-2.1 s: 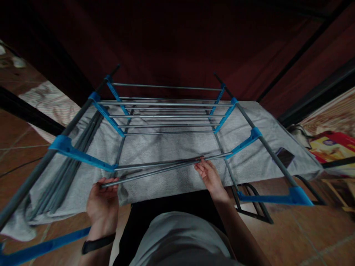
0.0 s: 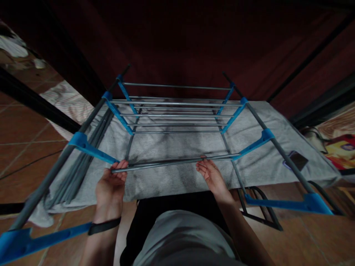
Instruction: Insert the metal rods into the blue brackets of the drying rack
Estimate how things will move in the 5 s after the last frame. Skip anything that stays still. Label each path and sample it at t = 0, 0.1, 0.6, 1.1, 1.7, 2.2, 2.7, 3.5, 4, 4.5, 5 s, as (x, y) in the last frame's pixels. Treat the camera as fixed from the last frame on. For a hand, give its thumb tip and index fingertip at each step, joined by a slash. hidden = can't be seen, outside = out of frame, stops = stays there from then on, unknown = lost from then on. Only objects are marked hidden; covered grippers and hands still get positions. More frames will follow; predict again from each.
left hand: (107, 172)/(116, 165) (109, 172)/(117, 166) (114, 173)/(120, 169) (114, 174)/(119, 173) (113, 176)/(119, 176) (116, 179)/(119, 177) stops
right hand: (205, 161)/(204, 160) (205, 161)/(204, 160) (204, 162)/(204, 163) (203, 162)/(204, 165) (203, 162)/(204, 165) (203, 163)/(204, 166) (208, 163)/(210, 165) (209, 160)/(210, 164) (210, 159)/(211, 163) (209, 159)/(211, 163) (207, 160)/(206, 163)

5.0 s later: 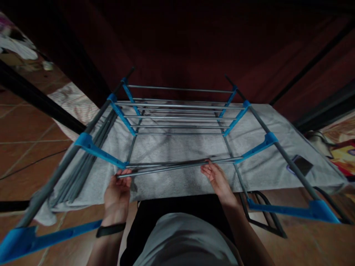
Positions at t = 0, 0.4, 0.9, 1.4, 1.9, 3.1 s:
left hand: (115, 178)/(121, 173) (113, 175)/(119, 171) (118, 173)/(119, 170) (125, 175)/(122, 170) (131, 180)/(126, 170) (127, 178)/(125, 173)
right hand: (210, 163)/(208, 165) (187, 171)/(185, 171) (185, 171)/(180, 165) (187, 169)/(180, 165) (186, 170)/(181, 165) (184, 169)/(181, 166)

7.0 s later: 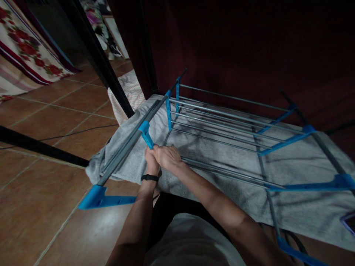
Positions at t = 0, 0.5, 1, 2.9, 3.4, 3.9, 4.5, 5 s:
left hand: (152, 146)/(151, 152) (155, 145)/(155, 149) (154, 146)/(158, 148) unknown
right hand: (151, 151)/(156, 151) (160, 153)/(157, 150) (161, 156)/(157, 152) (182, 155)/(182, 153) (266, 154)/(272, 149) unknown

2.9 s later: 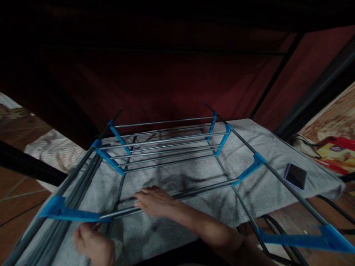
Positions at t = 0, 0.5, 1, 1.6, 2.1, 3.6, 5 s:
right hand: (136, 206)/(138, 202) (219, 157)/(221, 150) unknown

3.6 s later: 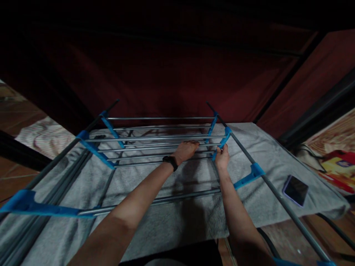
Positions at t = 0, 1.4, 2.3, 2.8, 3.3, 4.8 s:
drying rack with blue brackets: (166, 161) (168, 161) (168, 161) (168, 161) (168, 161) (160, 167)
gray metal rod: (161, 137) (160, 136) (161, 137) (161, 137) (160, 139) (168, 142)
left hand: (198, 148)/(199, 146) (200, 139)/(197, 139) (201, 138)/(197, 138) (201, 137)/(197, 139) (201, 136)/(198, 140) (96, 117)/(98, 115)
right hand: (219, 149)/(219, 145) (223, 142)/(225, 135) (223, 142)/(226, 135) (223, 142)/(226, 135) (223, 142)/(226, 135) (167, 141)/(172, 142)

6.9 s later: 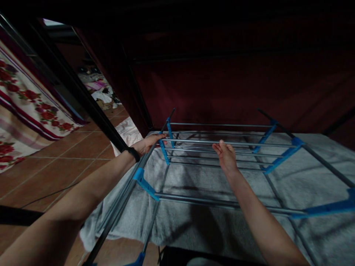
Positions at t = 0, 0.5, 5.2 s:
right hand: (221, 140)/(223, 147) (221, 140)/(222, 147) (240, 233)/(233, 229)

